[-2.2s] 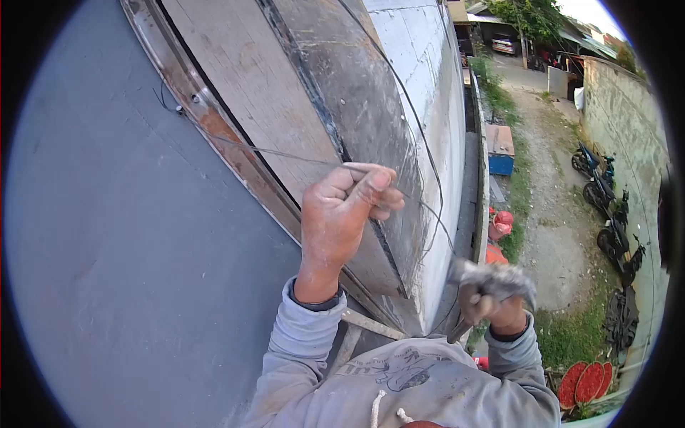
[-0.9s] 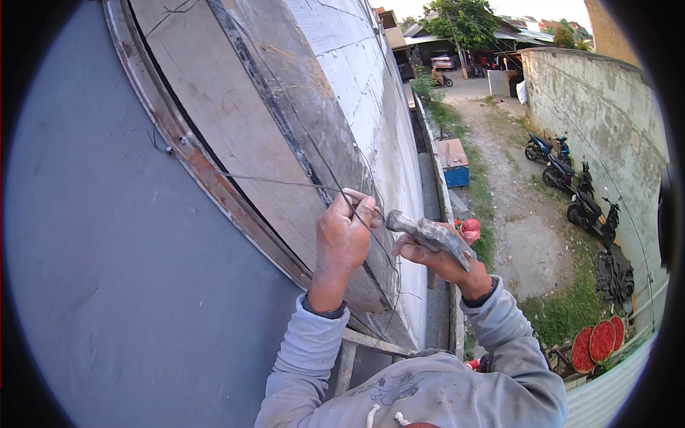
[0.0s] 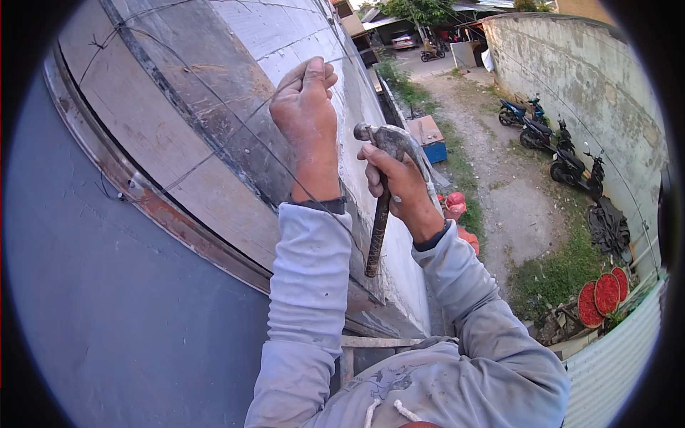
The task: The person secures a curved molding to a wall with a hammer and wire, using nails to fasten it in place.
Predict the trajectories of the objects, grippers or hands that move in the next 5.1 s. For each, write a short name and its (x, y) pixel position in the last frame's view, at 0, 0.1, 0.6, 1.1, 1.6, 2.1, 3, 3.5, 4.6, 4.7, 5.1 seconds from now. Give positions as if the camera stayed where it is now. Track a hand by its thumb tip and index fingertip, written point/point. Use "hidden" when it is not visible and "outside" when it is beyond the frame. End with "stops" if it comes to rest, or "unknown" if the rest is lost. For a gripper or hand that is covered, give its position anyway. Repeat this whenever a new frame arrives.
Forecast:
claw hammer: (390, 155) (390, 155) (394, 198) (419, 238) (430, 182) (406, 80) (416, 135) (447, 148) (433, 133) (438, 145) (425, 170)
thin tie wire: (246, 121) (246, 113) (208, 89) (219, 89) (222, 88) (269, 103) (300, 124) (302, 132) (298, 157) (300, 161) (287, 162)
long dark nail: hidden hidden hidden hidden hidden hidden (392, 106) (391, 130) hidden hidden hidden
left hand: (315, 61)/(318, 64) (329, 60)/(329, 63) (261, 9)/(270, 9) (268, 45)/(273, 49) (277, 45)/(280, 50) (348, 69)/(354, 72) (390, 119)/(383, 116) (390, 133)/(386, 130) (407, 166)/(408, 171) (405, 164)/(406, 168) (392, 162)/(389, 167)
right hand: (369, 144)/(365, 159) (372, 142)/(366, 161) (375, 196)/(373, 198) (404, 238)/(401, 238) (417, 183)/(416, 174) (379, 77)/(377, 76) (395, 131)/(395, 129) (428, 139)/(434, 133) (417, 151)/(409, 143) (419, 158)/(416, 156) (400, 178)/(405, 171)

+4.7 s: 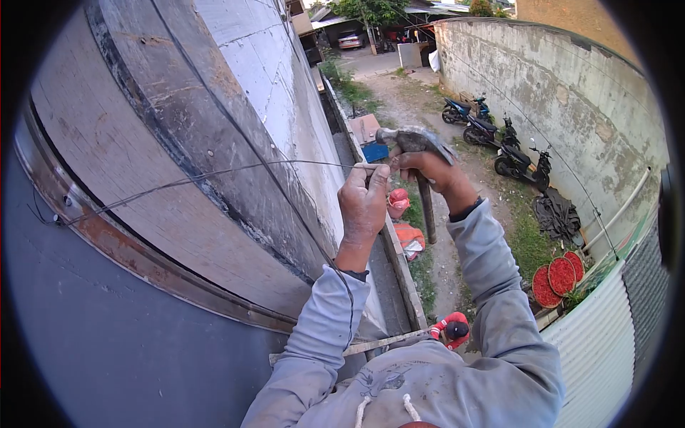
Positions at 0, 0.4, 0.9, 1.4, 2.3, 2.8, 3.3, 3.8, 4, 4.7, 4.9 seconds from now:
claw hammer: (415, 148) (411, 175) (395, 182) (391, 137) (378, 20) outside outside outside outside (269, 11) (295, 22)
thin tie wire: (262, 164) (249, 166) (249, 179) (243, 176) (204, 136) (197, 64) (206, 27) (216, 22) (221, 20) (235, 14) (243, 26)
long dark nail: hidden hidden hidden hidden (327, 39) (252, 29) (219, 29) (223, 28) (222, 35) (222, 38) (227, 27)
left hand: (383, 167)/(381, 171) (366, 165)/(361, 170) (368, 166)/(360, 177) (346, 123)/(344, 131) (411, 193)/(399, 165) (198, 60)/(190, 48) (217, 9)/outside (224, 24)/(208, 16) (243, 25)/(220, 20) (232, 28)/(220, 23) (236, 23)/(222, 26)
right hand: (395, 161)/(391, 158) (384, 183)/(388, 175) (373, 191)/(374, 193) (370, 140)/(370, 128) (346, 20)/(350, 9) (261, 4)/(274, 3) (225, 6)/(236, 4) (225, 1)/(227, 17) (235, 5)/(233, 12) (250, 1)/(241, 9) outside/(279, 5)

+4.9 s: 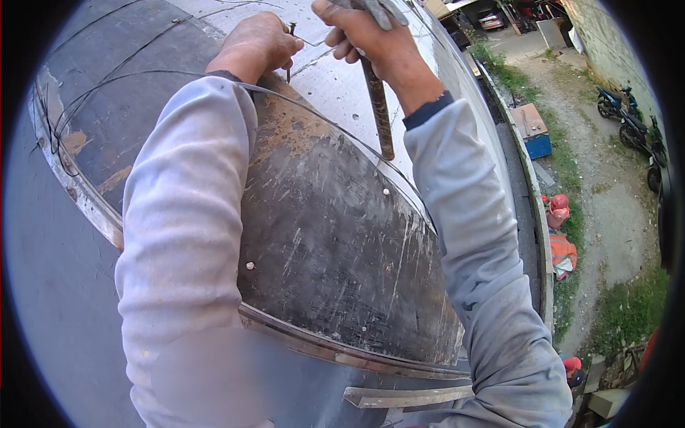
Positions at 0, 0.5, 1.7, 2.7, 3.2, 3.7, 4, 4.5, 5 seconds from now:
claw hammer: (362, 27) (425, 71) (413, 67) (408, 22) hidden hidden hidden hidden outside
thin tie wire: (310, 44) (322, 57) (308, 44) (306, 48) (304, 49) (302, 51) (298, 53) (197, 146) (197, 146)
long dark nail: (290, 51) (301, 62) (285, 67) (286, 72) (286, 74) (286, 75) (282, 69) (275, 67) (275, 67)
left hand: (299, 44)/(285, 50) (311, 53)/(291, 63) (289, 45)/(271, 46) (288, 50)/(264, 50) unknown
right hand: (322, 2)/(329, 10) (384, 66)/(391, 82) (392, 7)/(382, 35) outside/(354, 2) unknown

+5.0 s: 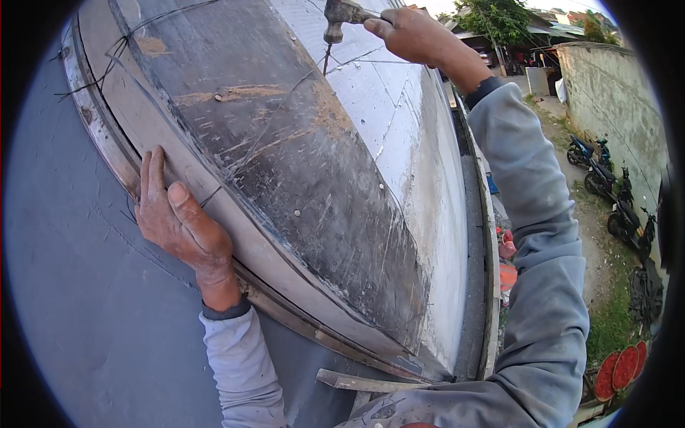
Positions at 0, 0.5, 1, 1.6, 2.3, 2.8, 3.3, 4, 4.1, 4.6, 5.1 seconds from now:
claw hammer: (353, 13) (356, 9) outside (356, 26) (351, 28) (353, 13) outside (406, 1) (350, 45) (361, 19) (357, 52)
left hand: (176, 193)/(160, 147) (176, 185)/(163, 161) (181, 178)/(167, 163) (181, 171)/(161, 160) (170, 173)/(146, 147) (178, 171)/(155, 141) (189, 165)/(154, 139) (188, 159)/(151, 135) (189, 158)/(153, 134) (195, 155)/(152, 135) (194, 157)/(154, 137)
right hand: (377, 10)/(395, 20) (372, 14)/(392, 22) (386, 4)/(399, 13) (374, 28)/(394, 36) (371, 32)/(389, 40) (369, 23)/(393, 33) (386, 0)/(400, 9) (380, 15)/(396, 21) (366, 44)/(385, 50) (377, 35)/(390, 42) (374, 56)/(393, 63)

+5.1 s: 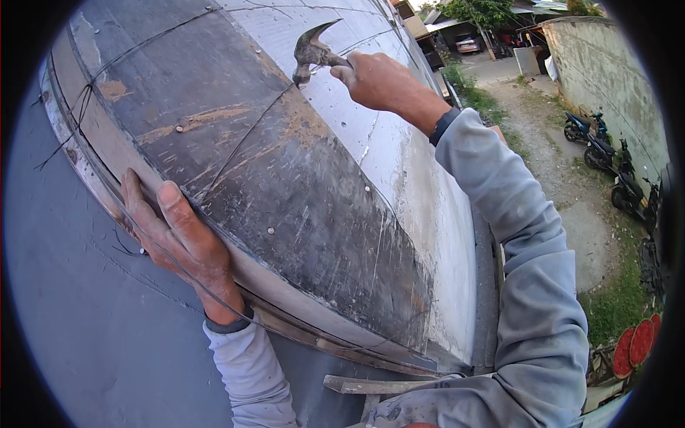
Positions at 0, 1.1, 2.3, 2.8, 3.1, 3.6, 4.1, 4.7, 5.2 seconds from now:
claw hammer: (323, 56) (331, 67) (433, 235) (456, 324) (408, 380) (347, 394) stops
left hand: (162, 191)/(129, 173) (161, 192)/(133, 173) (241, 315)/(212, 297) (260, 342)/(253, 327) (276, 353)/(278, 342) (311, 410)/(317, 406) outside outside outside
right hand: (339, 57)/(362, 61) (344, 75)/(364, 83) (407, 246)/(414, 246) (442, 331)/(447, 332) (389, 392)/(401, 383) (338, 401)/(331, 388) (341, 398)/(342, 387) stops

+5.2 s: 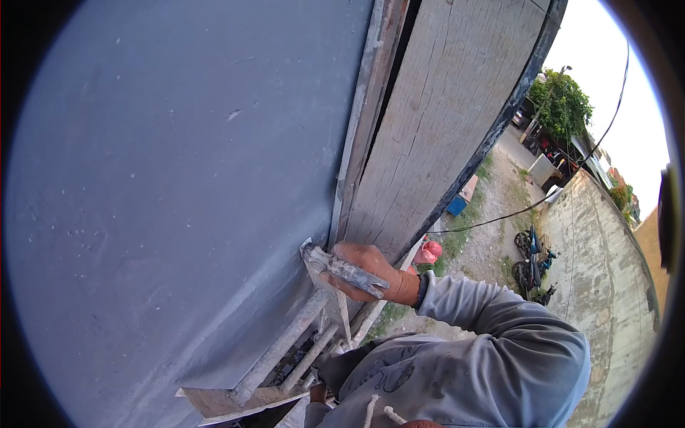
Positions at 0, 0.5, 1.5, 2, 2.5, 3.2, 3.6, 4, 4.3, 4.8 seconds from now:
left hand: (326, 386)/(323, 387) (322, 364)/(319, 364) (326, 356)/(321, 357) (323, 378)/(320, 379) (278, 361)/(284, 345) (321, 390)/(326, 389) (326, 384)/(328, 388) (319, 376)/(319, 381) (324, 362)/(321, 365) (332, 384)/(326, 383)

